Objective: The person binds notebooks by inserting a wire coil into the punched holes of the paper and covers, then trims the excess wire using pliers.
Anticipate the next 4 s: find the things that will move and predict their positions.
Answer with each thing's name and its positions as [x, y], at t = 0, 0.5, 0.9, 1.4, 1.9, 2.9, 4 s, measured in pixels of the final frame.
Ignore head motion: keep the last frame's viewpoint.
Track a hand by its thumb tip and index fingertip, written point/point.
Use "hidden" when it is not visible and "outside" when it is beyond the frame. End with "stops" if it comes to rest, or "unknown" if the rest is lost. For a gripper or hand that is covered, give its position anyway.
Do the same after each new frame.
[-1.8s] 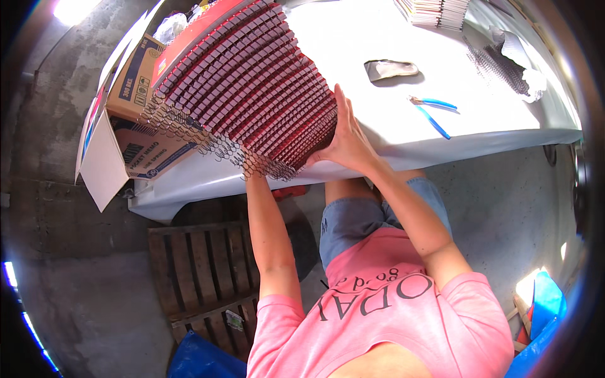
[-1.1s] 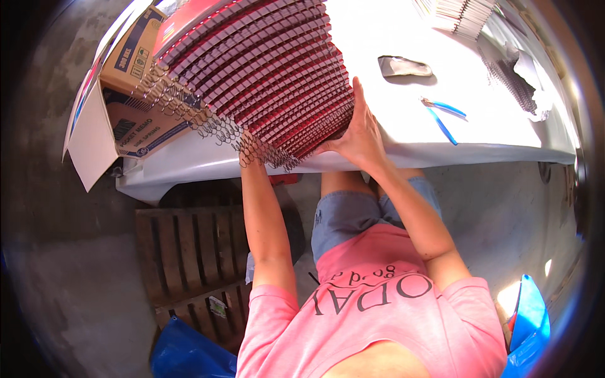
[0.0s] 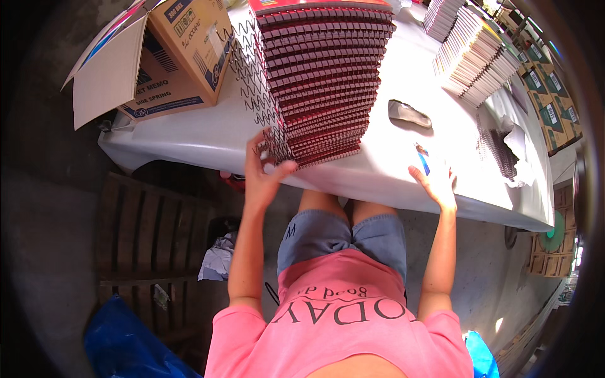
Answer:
blue-handled pliers: [423, 160] [342, 191] [315, 185] [313, 180] [318, 179] [309, 178] [318, 161]
left hand: [286, 154]/[267, 128] [291, 168]/[281, 159] [285, 163]/[278, 157] [285, 164]/[278, 158] [286, 170]/[271, 155] [279, 173]/[282, 167] [285, 161]/[282, 156]
right hand: [412, 166]/[434, 150] [348, 200]/[351, 172] [319, 195]/[323, 169] [318, 190]/[323, 173] [323, 191]/[328, 168] [320, 189]/[320, 167] [316, 166]/[324, 144]

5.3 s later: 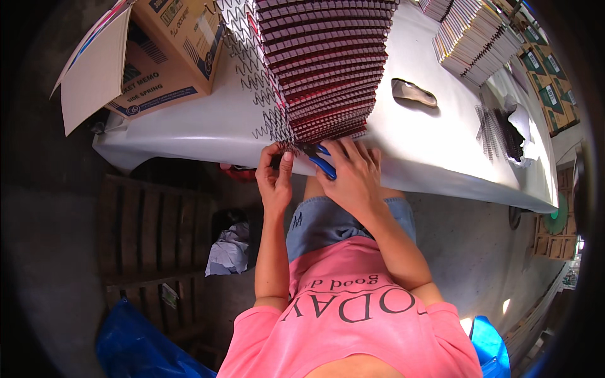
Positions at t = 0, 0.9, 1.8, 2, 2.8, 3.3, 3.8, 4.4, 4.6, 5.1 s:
left hand: [287, 153]/[285, 148] [287, 138]/[284, 139] [285, 145]/[285, 140] [284, 145]/[285, 140] [285, 147]/[283, 139] [280, 143]/[283, 138] [274, 140]/[273, 131] stops
right hand: [326, 168]/[326, 145] [326, 166]/[327, 141] [330, 166]/[332, 137] [331, 166]/[333, 138] [332, 165]/[335, 135] [329, 166]/[328, 141] [325, 163]/[328, 131] [325, 160]/[326, 134] [326, 163]/[326, 139] [323, 160]/[327, 131]

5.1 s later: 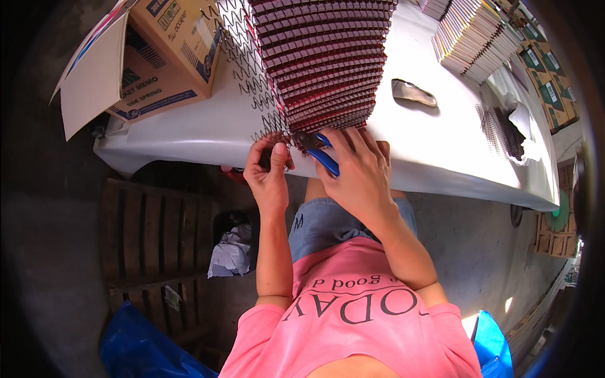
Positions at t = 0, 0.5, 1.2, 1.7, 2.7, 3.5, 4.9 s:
blue-handled pliers: [320, 151] [345, 154] [391, 165] [333, 149] [332, 141] [328, 135] [325, 132]
left hand: [278, 144]/[277, 135] [230, 187]/[234, 181] [201, 225]/[212, 232] [287, 129]/[264, 106] [273, 124]/[268, 110] [275, 127]/[270, 113] [274, 115]/[260, 95]
right hand: [324, 163]/[327, 134] [339, 167]/[343, 138] [389, 185]/[387, 151] [343, 170]/[337, 126] [334, 155]/[339, 123] [331, 149]/[336, 115] [331, 148]/[330, 117]

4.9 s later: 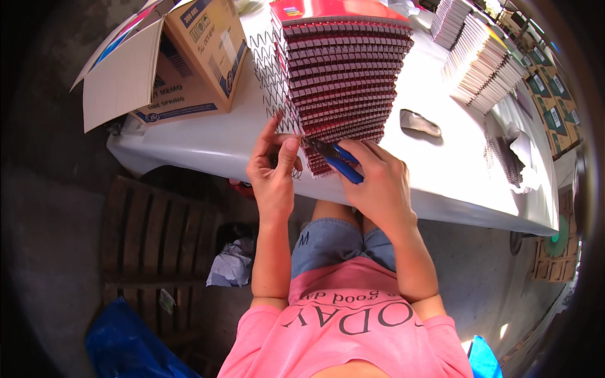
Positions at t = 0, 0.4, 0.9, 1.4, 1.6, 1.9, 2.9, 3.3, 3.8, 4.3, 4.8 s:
blue-handled pliers: [337, 157] [335, 144] [334, 149] [338, 147] [379, 159] [392, 166] [342, 146] [338, 143] [341, 138] [336, 136] [346, 134]
left hand: [293, 137]/[282, 117] [291, 133]/[290, 121] [288, 132]/[289, 121] [256, 146]/[262, 134] [220, 210]/[227, 204] [216, 241]/[224, 239] [285, 112]/[286, 103] [287, 114]/[286, 104] [284, 118]/[281, 105] [285, 119]/[281, 104] [287, 124]/[281, 105]
right hand: [341, 172]/[343, 143] [340, 159]/[346, 125] [339, 158]/[347, 129] [339, 160]/[343, 130] [364, 176]/[377, 144] [378, 179]/[388, 150] [353, 166]/[351, 125] [339, 157]/[342, 128] [344, 155]/[348, 117] [339, 154]/[344, 117] [349, 151]/[352, 114]

